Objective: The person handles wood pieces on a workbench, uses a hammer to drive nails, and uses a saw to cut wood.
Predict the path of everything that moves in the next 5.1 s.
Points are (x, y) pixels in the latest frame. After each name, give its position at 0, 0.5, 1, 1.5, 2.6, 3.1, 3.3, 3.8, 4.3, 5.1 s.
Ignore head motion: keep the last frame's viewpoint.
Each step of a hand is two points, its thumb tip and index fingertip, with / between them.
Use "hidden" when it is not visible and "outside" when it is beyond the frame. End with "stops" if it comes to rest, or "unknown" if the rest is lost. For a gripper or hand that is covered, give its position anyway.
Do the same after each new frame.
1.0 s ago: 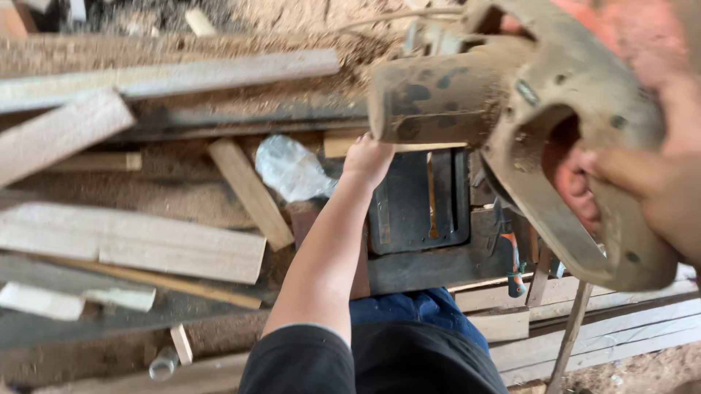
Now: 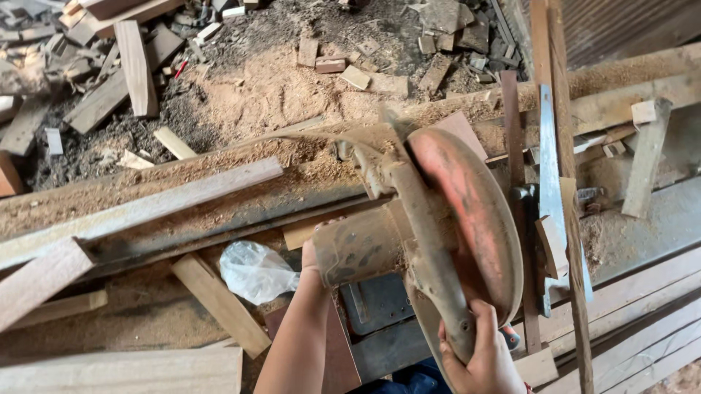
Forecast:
chop saw head with orange blade guard: (427, 235) (410, 247) (423, 223) (449, 152) (434, 137) stops
short pale yellow wood board: (312, 229) (342, 227) (295, 229) (351, 224) (413, 349) outside outside outside outside outside
left hand: (342, 241)/(342, 224) (342, 244)/(347, 225) (346, 239)/(341, 224) (343, 237)/(350, 226) (393, 365)/(394, 326) outside/(377, 375) outside/(354, 381) outside outside outside
right hand: (447, 343)/(464, 308) (437, 344)/(451, 315) (456, 322)/(466, 276) (457, 96)/(454, 86) (493, 382)/(492, 344) (469, 393)/(467, 386) (455, 393)/outside (466, 381)/(455, 385) (522, 367)/(508, 373) outside/(586, 350)

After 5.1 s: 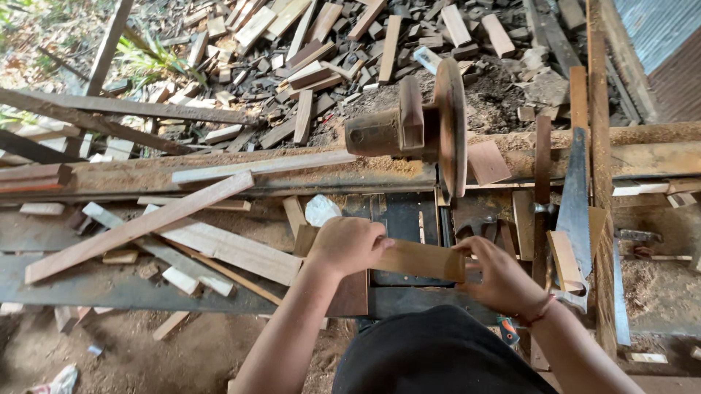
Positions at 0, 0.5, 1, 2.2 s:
short pale yellow wood board: (394, 256) (416, 271) (442, 294) (414, 256)
left hand: (393, 241)/(373, 243) (315, 240)/(309, 232) (317, 275)/(298, 268) (313, 264)/(312, 258)
right hand: (456, 288)/(455, 247) (446, 305)/(451, 278) (469, 313)/(473, 305) (433, 293)/(441, 269)

